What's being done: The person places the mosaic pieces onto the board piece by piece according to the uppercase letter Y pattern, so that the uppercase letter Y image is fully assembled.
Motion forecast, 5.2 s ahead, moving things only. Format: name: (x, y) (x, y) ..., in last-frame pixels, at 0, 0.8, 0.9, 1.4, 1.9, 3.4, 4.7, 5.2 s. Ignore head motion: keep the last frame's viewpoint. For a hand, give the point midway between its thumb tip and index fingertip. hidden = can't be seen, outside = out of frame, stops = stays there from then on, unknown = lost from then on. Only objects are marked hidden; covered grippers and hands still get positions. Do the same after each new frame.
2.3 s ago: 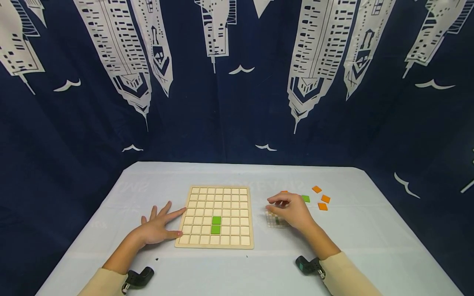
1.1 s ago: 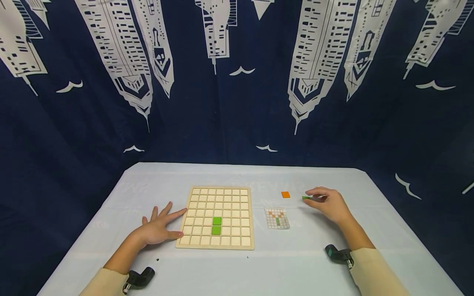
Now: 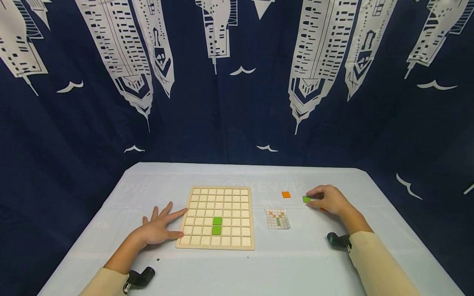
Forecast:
green square mosaic tile: (307, 199) (307, 200) (307, 200) (307, 199) (307, 199) (304, 197) (289, 206) (282, 209)
right hand: (312, 201) (311, 201) (311, 201) (311, 201) (311, 202) (309, 199) (294, 208) (287, 211)

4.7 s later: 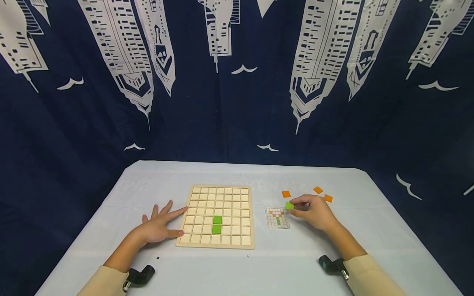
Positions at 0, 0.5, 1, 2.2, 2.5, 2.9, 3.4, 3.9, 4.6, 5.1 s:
green square mosaic tile: (290, 206) (282, 208) (274, 209) (249, 210) (243, 210) (236, 208) (227, 209) (222, 209) (219, 211) (218, 211)
right hand: (294, 208) (287, 210) (278, 212) (254, 213) (248, 212) (240, 211) (232, 212) (227, 211) (224, 212) (223, 213)

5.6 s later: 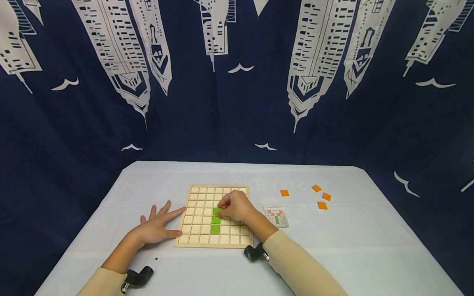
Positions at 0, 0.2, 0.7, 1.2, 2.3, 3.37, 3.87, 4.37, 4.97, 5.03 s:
right hand: (222, 213) (222, 212) (225, 210) (233, 209) (260, 206) (298, 206) (313, 205) (321, 205) stops

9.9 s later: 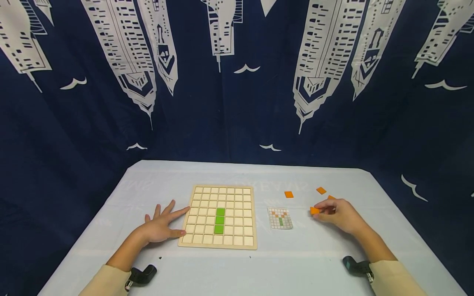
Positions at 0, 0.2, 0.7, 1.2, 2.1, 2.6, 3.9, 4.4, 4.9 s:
orange square mosaic tile: (315, 210) (312, 211) (306, 214) (298, 216) (281, 218) (270, 219) (241, 212) (234, 206) (228, 202)
right hand: (319, 213) (317, 214) (311, 216) (303, 219) (286, 222) (276, 222) (247, 216) (240, 209) (233, 205)

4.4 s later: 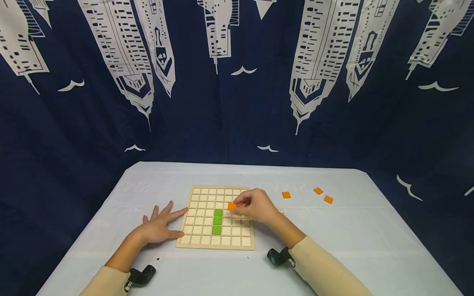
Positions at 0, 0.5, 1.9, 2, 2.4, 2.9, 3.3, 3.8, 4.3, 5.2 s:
orange square mosaic tile: (232, 206) (226, 203) (211, 196) (210, 196) (207, 195) (205, 196) stops
right hand: (238, 210) (231, 205) (216, 198) (216, 198) (212, 197) (209, 198) (208, 197) (209, 198) (209, 198) (214, 194)

